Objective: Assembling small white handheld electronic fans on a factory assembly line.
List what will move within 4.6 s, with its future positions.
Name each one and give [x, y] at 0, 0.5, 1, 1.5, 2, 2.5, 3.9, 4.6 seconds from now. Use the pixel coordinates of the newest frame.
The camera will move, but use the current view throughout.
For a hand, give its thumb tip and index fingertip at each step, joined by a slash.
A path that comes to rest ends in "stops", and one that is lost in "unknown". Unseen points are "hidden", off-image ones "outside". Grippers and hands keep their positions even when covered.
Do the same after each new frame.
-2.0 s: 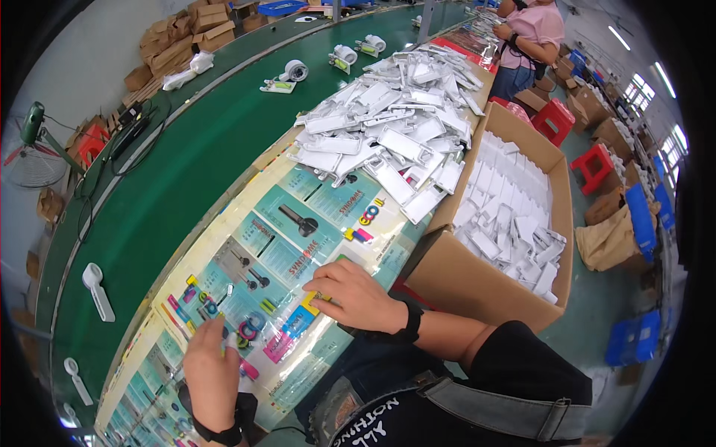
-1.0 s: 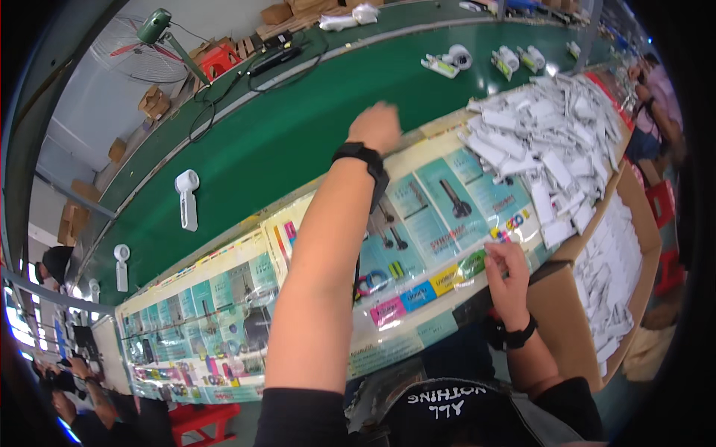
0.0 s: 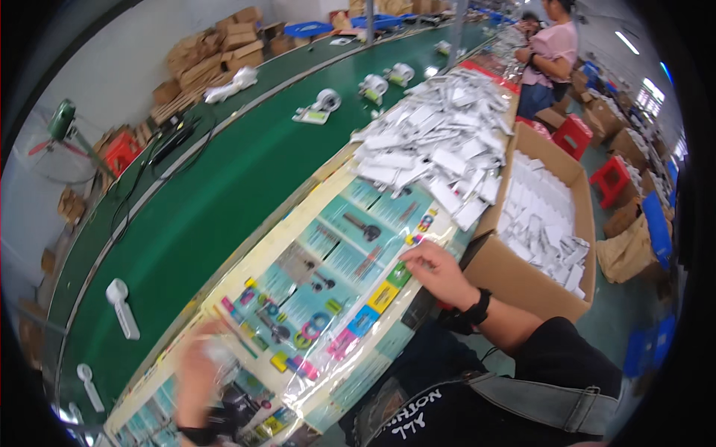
white handheld fan: [319, 107] [319, 107] [315, 115] [285, 119] [263, 275] [277, 270] [310, 252] [311, 276]
left hand: [216, 365]/[214, 344] [465, 374]/[493, 335] [284, 231]/[278, 200] [266, 204]/[276, 190] [205, 278]/[220, 263] [219, 274]/[234, 259] [291, 293]/[291, 287] [306, 300]/[293, 296]
right hand: [412, 267]/[407, 260] [335, 231]/[333, 222] [313, 125]/[319, 125] [283, 124]/[286, 134] [276, 306]/[268, 278] [298, 269]/[268, 231] [314, 235]/[291, 226] [325, 279]/[285, 243]

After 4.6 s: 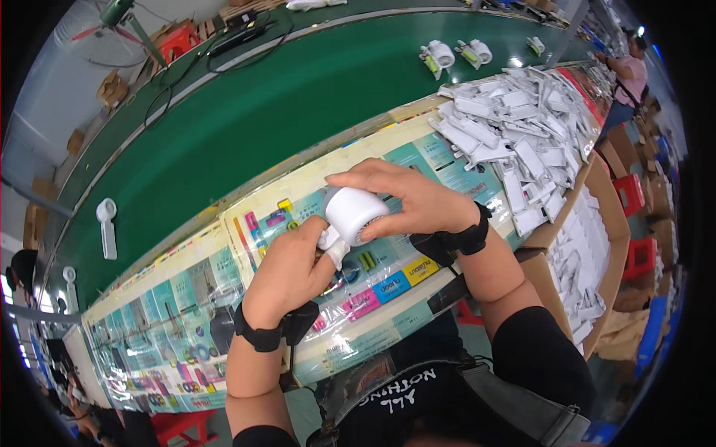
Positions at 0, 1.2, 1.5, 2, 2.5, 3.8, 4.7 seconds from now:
white handheld fan: [347, 221] [230, 190] [241, 197] [244, 169] [252, 165] [209, 119] [150, 176]
white handheld fan: [436, 57] [436, 57] [436, 57] [436, 57] [436, 57] [436, 57] [376, 74]
white plastic handle cover: hidden [280, 196] [294, 197] [309, 168] [310, 159] hidden hidden
left hand: [335, 250]/[322, 239] [252, 187]/[251, 158] [272, 202]/[270, 176] [262, 189]/[253, 167] [262, 173]/[271, 156] [209, 141]/[195, 133] [121, 174]/[160, 160]
right hand: [366, 236]/[335, 180] [295, 213]/[276, 161] [302, 212]/[283, 159] [338, 165]/[328, 148] [355, 135]/[344, 146] [346, 208]/[345, 209] [379, 80]/[363, 64]

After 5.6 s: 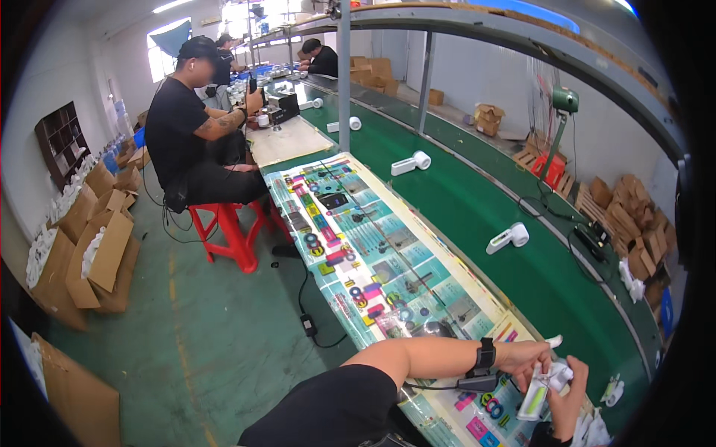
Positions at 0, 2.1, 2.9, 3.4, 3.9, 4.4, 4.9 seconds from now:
white handheld fan: [546, 387] [570, 368] [576, 399] [569, 354] [553, 355] [535, 396] [553, 377]
white plastic handle cover: hidden hidden hidden [575, 423] [572, 387] [549, 398] [546, 413]
left hand: [555, 341]/[547, 370] [508, 390]/[510, 386] [496, 420]/[500, 408] [533, 362]/[538, 369] [530, 378]/[530, 376] [506, 396]/[518, 384] [513, 393]/[506, 396]
right hand: [550, 391]/[570, 361] [540, 404]/[558, 376] [520, 425]/[542, 394] [569, 429]/[584, 418] [560, 396]/[587, 365] [534, 413]/[553, 385] [554, 411]/[559, 394]

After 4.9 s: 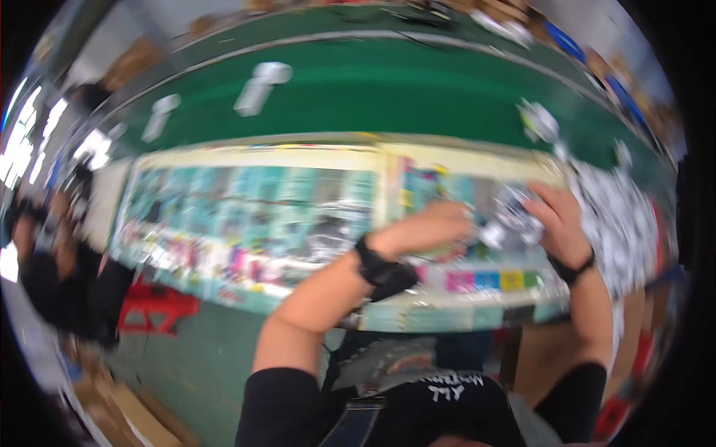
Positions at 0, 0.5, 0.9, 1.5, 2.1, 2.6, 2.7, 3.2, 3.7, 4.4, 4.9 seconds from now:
white handheld fan: [506, 220] [524, 230] [519, 241] [531, 232] [520, 172] [518, 170] [523, 173] [523, 177] [512, 176] [506, 177] [365, 71]
white handheld fan: [538, 121] [538, 121] [538, 121] [538, 121] [538, 121] [538, 121] [538, 121] [538, 121] [538, 121] [538, 121] [508, 116]
white plastic handle cover: [530, 229] [540, 248] [540, 248] [541, 219] [486, 197] [474, 193] [478, 196] [479, 205] [467, 192] [466, 202] hidden
left hand: [471, 232]/[468, 238] [479, 255]/[478, 253] [470, 260]/[470, 242] [489, 251]/[487, 249] [462, 191]/[466, 170] [458, 185]/[446, 151] [458, 181]/[445, 148] [450, 182]/[454, 151] [452, 186]/[454, 161] [436, 171]/[441, 149] [353, 89]/[338, 80]
right hand: [538, 220]/[529, 204] [542, 231]/[535, 219] [523, 265]/[523, 218] [523, 240]/[523, 193] [482, 215]/[503, 166] [490, 209]/[501, 182] [498, 209]/[492, 198] [484, 223]/[499, 219] [486, 214]/[495, 193] [477, 221]/[493, 222] [507, 141]/[522, 111]

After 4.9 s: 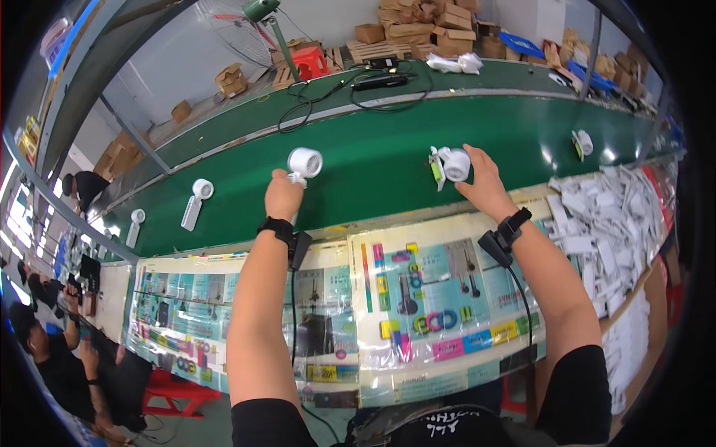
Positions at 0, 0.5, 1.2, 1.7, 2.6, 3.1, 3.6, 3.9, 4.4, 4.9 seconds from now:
white handheld fan: [300, 171] [260, 216] stops
white handheld fan: [450, 165] [420, 170] [432, 329] [444, 316] [492, 338] [420, 303] [371, 276] [359, 297] [360, 299] [443, 234]
white plastic handle cover: hidden hidden hidden hidden hidden [554, 200] [435, 285] [398, 278] [396, 275] [444, 245]
left hand: [302, 183]/[286, 176] [337, 180]/[347, 180] [423, 276]/[442, 272] [444, 311]/[446, 303] [458, 345]/[451, 331] [411, 280]/[429, 267] [386, 268]/[387, 246] [377, 272]/[376, 246] [360, 276]/[346, 250] [404, 231]/[402, 197]
right hand: [460, 185]/[468, 149] [449, 190]/[443, 146] [499, 271]/[487, 249] [499, 266]/[482, 265] [483, 341]/[473, 304] [564, 215]/[552, 209] [453, 296]/[449, 256] [409, 296]/[407, 256] [421, 284]/[426, 266] [457, 264]/[473, 248]

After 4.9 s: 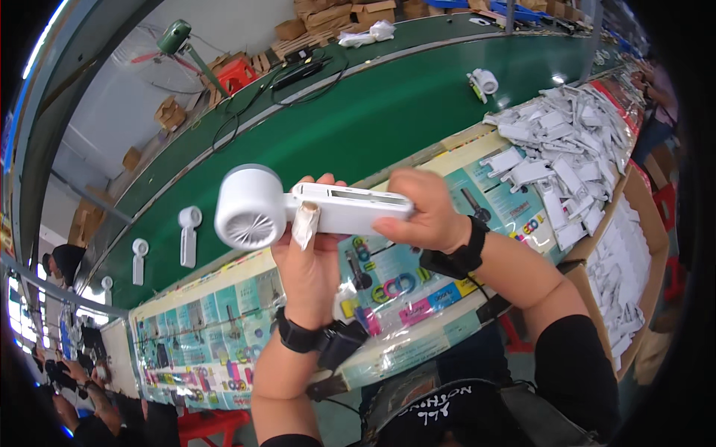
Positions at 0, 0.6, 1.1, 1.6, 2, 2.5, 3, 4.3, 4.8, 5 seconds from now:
white handheld fan: [304, 209] [232, 190] [156, 276] stops
white handheld fan: [482, 83] [478, 83] [376, 111] [334, 303] [361, 280] [375, 288] [380, 278] [370, 279] [294, 271] [274, 276]
white plastic handle cover: hidden hidden hidden hidden hidden hidden hidden [535, 173] [384, 247] [382, 233]
left hand: [304, 214]/[302, 183] [234, 200]/[222, 192] [312, 171]/[341, 170] [333, 243]/[357, 234] [364, 259]/[379, 254] [379, 276]/[391, 276] [398, 291]/[398, 283] [372, 261]/[388, 250] [334, 251]/[334, 229] [321, 250]/[324, 232]
right hand: [377, 232]/[394, 210] [483, 92]/[483, 91] [425, 122]/[417, 124] [396, 275]/[373, 217] [426, 253]/[409, 213] [436, 246]/[418, 228] [438, 238]/[411, 239] [545, 192]/[547, 169] [385, 241]/[361, 202] [377, 227]/[366, 183]

